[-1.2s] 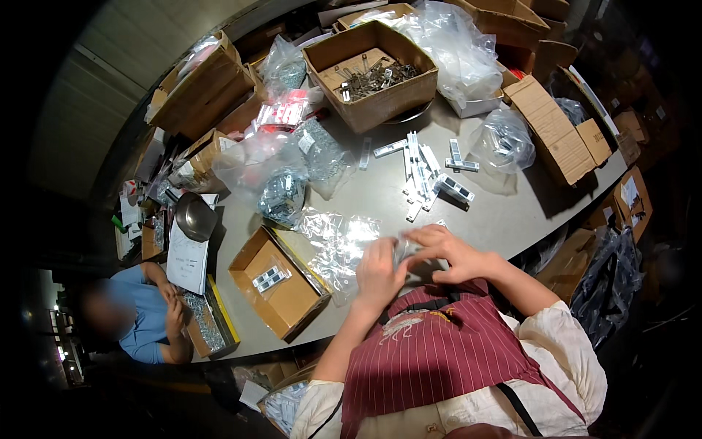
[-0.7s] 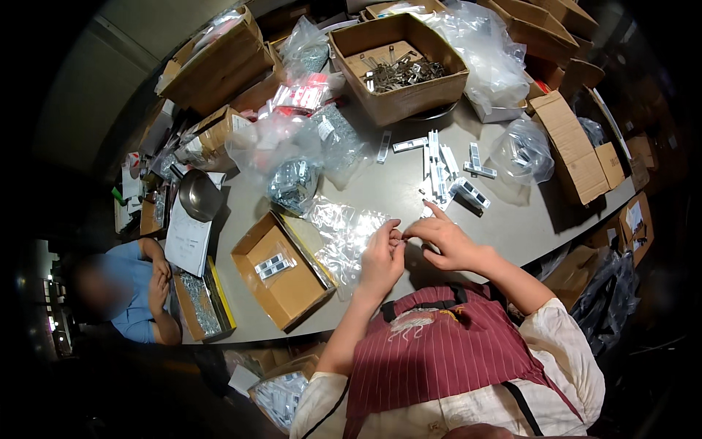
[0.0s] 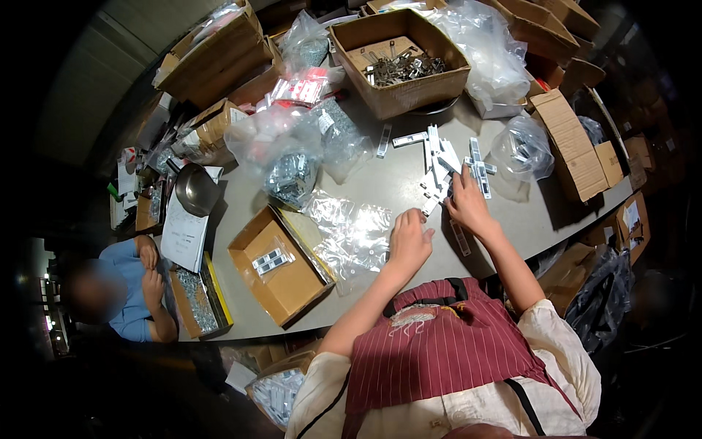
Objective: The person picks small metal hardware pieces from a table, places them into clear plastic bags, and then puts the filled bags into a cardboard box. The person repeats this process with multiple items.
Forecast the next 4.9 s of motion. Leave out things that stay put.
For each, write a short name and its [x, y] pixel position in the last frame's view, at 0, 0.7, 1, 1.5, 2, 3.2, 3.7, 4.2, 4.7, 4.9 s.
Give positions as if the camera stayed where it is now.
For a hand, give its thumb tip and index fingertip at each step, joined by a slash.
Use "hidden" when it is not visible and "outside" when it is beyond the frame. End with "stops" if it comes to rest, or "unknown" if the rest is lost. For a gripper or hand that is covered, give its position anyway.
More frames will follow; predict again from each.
small clear plastic bag: [417, 232] [428, 229] [429, 233] hidden hidden hidden [424, 244] [442, 268] [434, 285] [427, 288]
flat white metal latch piece: [461, 238] [461, 238] [461, 238] [453, 247] [448, 246] [443, 242] [466, 232] [454, 252] [441, 294] [433, 297]
flat white metal latch piece: [443, 191] [441, 228] [444, 225] [445, 231] [443, 241] [437, 237] [460, 224] [444, 249] [431, 295] [424, 296]
left hand: [429, 230]/[423, 217] [432, 231]/[423, 223] [433, 232]/[426, 225] [451, 251]/[440, 233] [446, 258]/[439, 237] [437, 254]/[435, 235] [437, 254]/[430, 237] [462, 271]/[464, 252] [448, 275]/[459, 248] [443, 279]/[455, 249]
right hand: [449, 199]/[457, 174] [445, 211]/[445, 201] [443, 205]/[444, 198] [445, 205]/[448, 201] [447, 224]/[446, 216] [444, 228]/[448, 222] [477, 221]/[480, 216] [459, 244]/[457, 232] [458, 275]/[448, 261] [454, 272]/[448, 262]

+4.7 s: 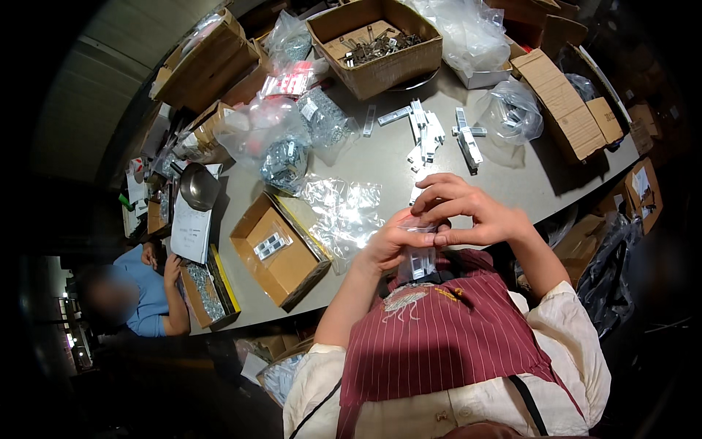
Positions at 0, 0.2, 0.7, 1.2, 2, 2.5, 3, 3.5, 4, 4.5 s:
small clear plastic bag: [419, 252] [411, 255] [427, 245] [419, 236] [363, 235] [320, 252] [277, 262] [280, 257] stops
flat white metal latch piece: [427, 261] [418, 264] [435, 250] [430, 240] hidden hidden hidden [284, 259] stops
flat white metal latch piece: [417, 262] [409, 264] [422, 250] [412, 243] hidden hidden hidden [277, 254] stops
small clear plastic bag: hidden hidden hidden hidden hidden [340, 196] [354, 207] [351, 221] [395, 235] [414, 213]
left hand: [432, 240]/[444, 213] [426, 245]/[438, 214] [430, 249]/[425, 235] [406, 236]/[406, 224] [356, 234]/[352, 229] [292, 251]/[290, 251] [279, 249]/[276, 246] [359, 241]/[345, 214] [410, 247]/[407, 228] [427, 220]/[417, 210]
right hand: [441, 239]/[429, 224] [435, 235]/[428, 225] [425, 221]/[426, 214] [427, 224]/[424, 218] [371, 234]/[367, 223] [340, 240]/[335, 233] [370, 220]/[354, 201] [377, 225]/[365, 222] [420, 242]/[400, 241] [442, 169]/[430, 152]

